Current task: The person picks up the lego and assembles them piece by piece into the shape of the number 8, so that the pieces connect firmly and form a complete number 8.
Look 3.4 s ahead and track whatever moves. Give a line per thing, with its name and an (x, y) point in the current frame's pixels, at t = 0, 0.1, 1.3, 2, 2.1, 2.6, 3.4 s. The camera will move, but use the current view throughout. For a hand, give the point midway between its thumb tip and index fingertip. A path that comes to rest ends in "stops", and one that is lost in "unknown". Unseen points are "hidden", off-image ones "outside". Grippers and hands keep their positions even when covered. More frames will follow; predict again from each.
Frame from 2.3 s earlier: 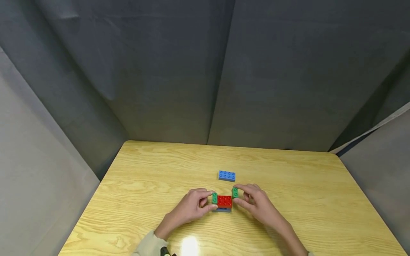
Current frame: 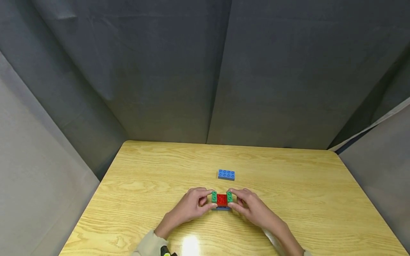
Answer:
left hand: (222, 197) (222, 197) (222, 197) (223, 197) (222, 197) (218, 196) (219, 185)

